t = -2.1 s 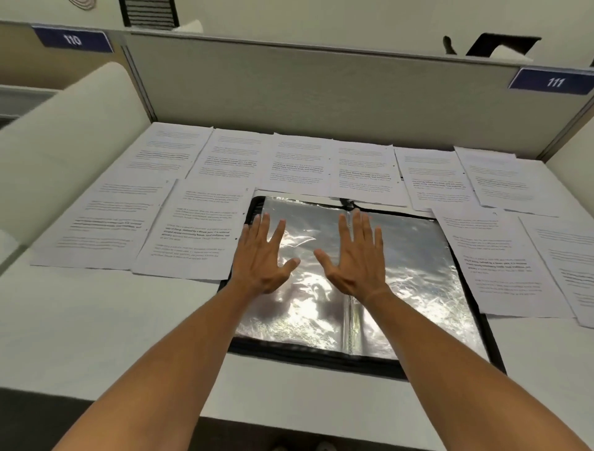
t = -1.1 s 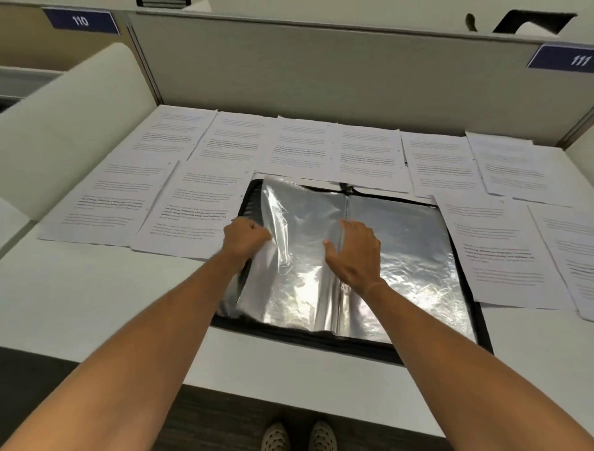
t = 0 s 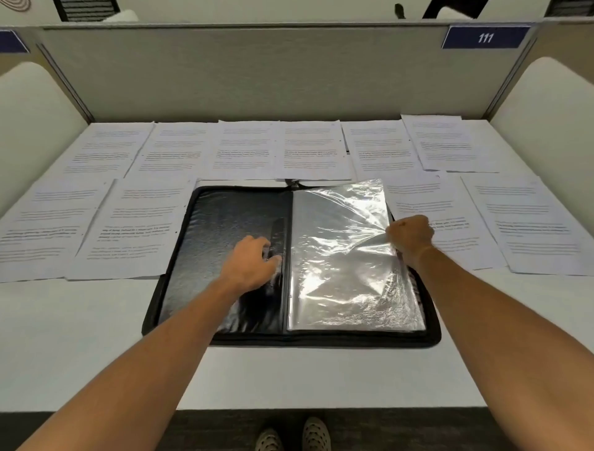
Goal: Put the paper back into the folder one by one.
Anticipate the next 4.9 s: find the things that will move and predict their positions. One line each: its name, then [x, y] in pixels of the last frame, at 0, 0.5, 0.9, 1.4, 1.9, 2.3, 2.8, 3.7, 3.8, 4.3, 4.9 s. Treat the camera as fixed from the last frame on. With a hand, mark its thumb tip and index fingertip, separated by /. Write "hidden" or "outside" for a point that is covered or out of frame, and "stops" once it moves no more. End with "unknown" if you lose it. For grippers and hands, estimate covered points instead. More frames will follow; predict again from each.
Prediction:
clear plastic sleeve: [348, 256] [351, 257] [354, 237] stops
printed white paper sheet: [107, 151] [107, 151] [107, 151] [107, 151] [107, 151] [107, 151] [101, 153] [90, 96] [100, 97] [142, 132] [262, 246]
left hand: [279, 257]/[268, 248] [304, 263]/[292, 236] [290, 243]/[270, 203] [217, 220]/[182, 177] [108, 193]/[73, 162] [91, 176]/[63, 151] [84, 161]/[62, 147] [47, 120]/[48, 121] [49, 118]/[53, 120] [88, 147]/[85, 150] [198, 265]/[195, 268]
right hand: [393, 229]/[395, 231] [389, 229]/[389, 221] [343, 215]/[358, 194] [246, 201]/[269, 158] [131, 178]/[156, 143] [107, 164]/[130, 136] [125, 153]/[136, 148] [121, 102]/[115, 101] [128, 105]/[124, 103] [188, 147]/[177, 146] [333, 261]/[330, 262]

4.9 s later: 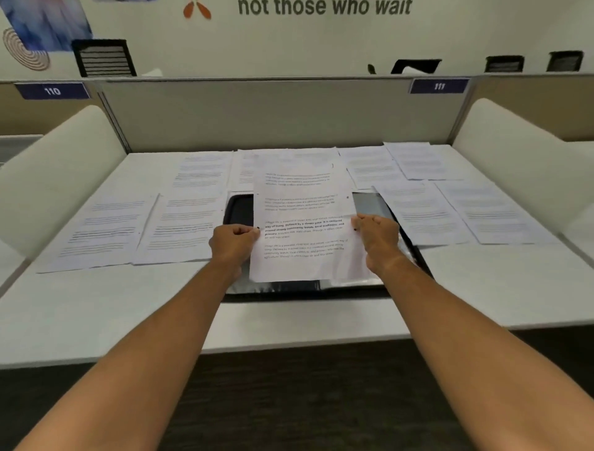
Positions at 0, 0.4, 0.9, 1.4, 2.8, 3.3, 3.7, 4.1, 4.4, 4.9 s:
clear plastic sleeve: [373, 206] [373, 206] [373, 206] [373, 206] [352, 229] stops
printed white paper sheet: [303, 219] [340, 242] [389, 268] [435, 305] [445, 326] [442, 334] [454, 349] [429, 351] [389, 349] [375, 346]
left hand: [259, 231]/[258, 232] [288, 257]/[291, 261] [339, 284]/[342, 288] [355, 290]/[350, 271] [360, 282]/[356, 277] [357, 271]/[357, 274] [361, 268]/[354, 267] [361, 261]/[353, 268] [362, 262]/[355, 269] [368, 259]/[362, 263]
right hand: [355, 223]/[354, 222] [398, 268]/[401, 277] [400, 331]/[409, 325] [447, 366]/[454, 357] [443, 391]/[456, 384] [443, 401]/[457, 394] [452, 421]/[472, 418] [432, 428]/[456, 418] [392, 427]/[411, 415] [396, 408]/[403, 397]

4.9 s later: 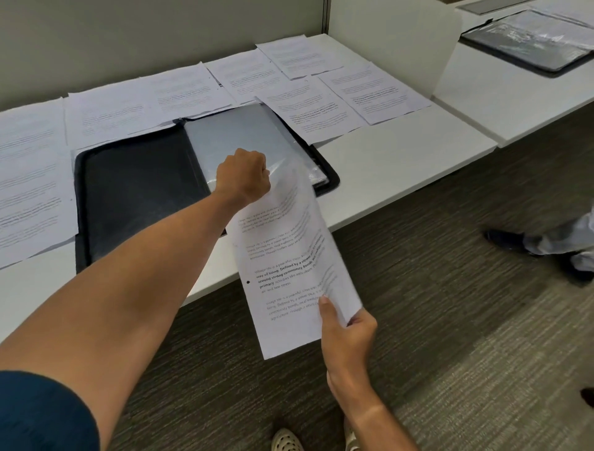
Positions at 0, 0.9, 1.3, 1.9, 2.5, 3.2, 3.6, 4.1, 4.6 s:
clear plastic sleeve: [246, 147] [245, 147] [248, 151] [250, 158] [250, 153] [253, 151] [244, 152] [141, 154] [163, 186]
printed white paper sheet: [288, 253] [288, 238] [292, 231] [273, 194] [255, 159] [248, 148] [242, 150] [140, 151] [169, 189]
left hand: [260, 170]/[256, 178] [283, 155]/[275, 164] [258, 187]/[256, 191] [258, 190]/[257, 195] [260, 189]/[254, 192] [257, 189]/[253, 187] [253, 183]/[247, 179] [248, 209]/[240, 177] [190, 203]/[144, 167]
right hand: [319, 299]/[322, 286] [321, 273]/[319, 262] [313, 259]/[324, 244] [287, 224]/[289, 217] [267, 196]/[267, 193] [259, 179]/[263, 179] [286, 134]/[287, 135] [140, 167]/[132, 146] [178, 156]/[191, 114]

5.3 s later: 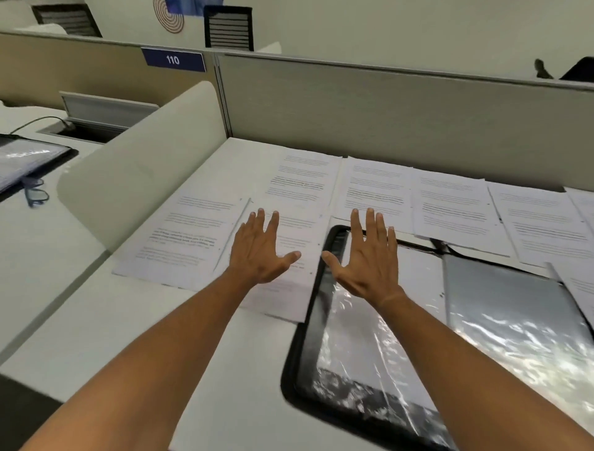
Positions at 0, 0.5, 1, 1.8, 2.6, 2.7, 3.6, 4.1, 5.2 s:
clear plastic sleeve: [524, 349] [524, 349] [524, 349] [524, 349] [524, 349] [524, 349] [469, 295] [472, 294] [484, 304]
printed white paper sheet: [301, 184] [301, 184] [298, 179] [299, 111] [478, 270] [518, 315] outside outside outside
left hand: [296, 245]/[271, 205] [279, 196]/[262, 174] [268, 176]/[266, 178] [262, 133]/[262, 137] [427, 319]/[424, 321] [457, 359]/[452, 359] outside/[515, 448] outside/[508, 441] [535, 450]/outside
right hand: [324, 248]/[356, 208] [299, 208]/[327, 182] [295, 199]/[321, 183] [323, 185]/[331, 191] [528, 396]/[535, 397] outside outside outside outside

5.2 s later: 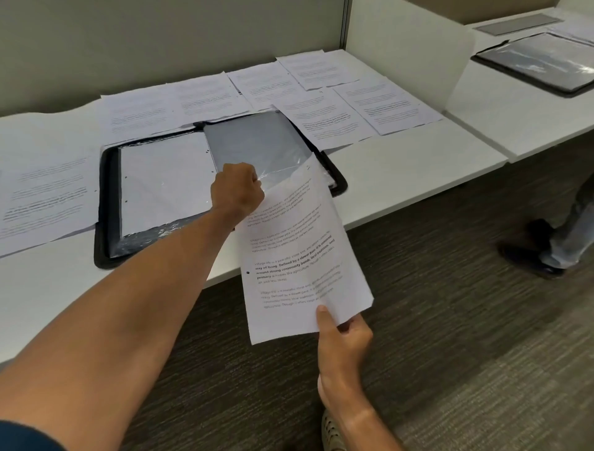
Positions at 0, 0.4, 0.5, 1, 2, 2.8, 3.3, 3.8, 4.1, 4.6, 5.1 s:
clear plastic sleeve: [260, 153] [258, 152] [258, 151] [258, 152] [261, 154] [260, 159] [263, 159] [261, 157] [263, 159] [266, 162] [266, 164]
printed white paper sheet: [299, 253] [296, 256] [298, 253] [307, 246] [298, 238] [283, 214] [291, 228] [283, 222] [283, 206] [276, 191] [271, 180]
left hand: [255, 182]/[253, 188] [274, 169]/[268, 172] [279, 164]/[273, 167] [282, 161]/[275, 166] [284, 173]/[279, 165] [247, 192]/[249, 197] [263, 188]/[263, 188] [268, 185]/[267, 189] [265, 185]/[265, 190] [265, 198]/[262, 190] [247, 201]/[248, 202]
right hand: [320, 304]/[331, 289] [328, 294]/[335, 284] [330, 292]/[336, 281] [334, 273]/[343, 264] [326, 254]/[336, 243] [306, 238]/[310, 236] [307, 252]/[314, 241] [291, 232]/[309, 226] [308, 227]/[316, 224] [305, 222]/[308, 222] [295, 205]/[296, 206]

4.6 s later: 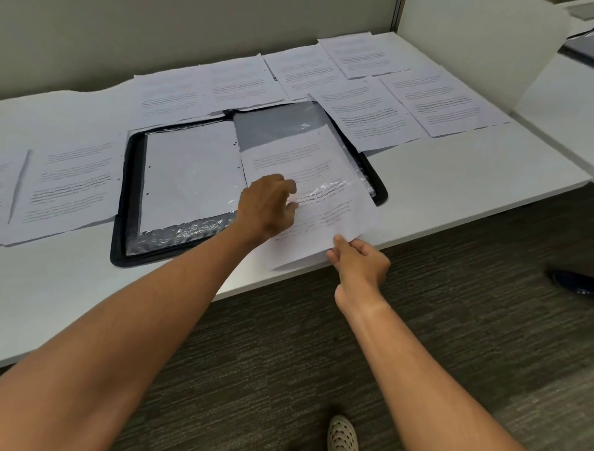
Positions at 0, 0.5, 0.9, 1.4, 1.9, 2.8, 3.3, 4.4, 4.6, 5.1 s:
clear plastic sleeve: [297, 158] [296, 161] [294, 157] [291, 156] [287, 154] [190, 173] [202, 179] stops
printed white paper sheet: [304, 193] [301, 180] [291, 154] [289, 151] [286, 149] [191, 164] [198, 173] stops
left hand: [293, 205]/[290, 195] [273, 206]/[274, 206] [271, 205]/[273, 204] [272, 205]/[276, 203] [277, 187]/[280, 184] [120, 168]/[118, 161] [180, 163]/[132, 122] [145, 105]/[116, 96] [142, 102]/[123, 98] [128, 100]/[127, 102]
right hand: [336, 238]/[339, 238] [326, 217]/[327, 218] [316, 192]/[322, 190] [323, 175]/[324, 181] [333, 155]/[335, 149] [257, 167]/[273, 122] [232, 147]/[251, 90] [161, 105]/[176, 77] [156, 109]/[172, 84] [159, 102]/[174, 79]

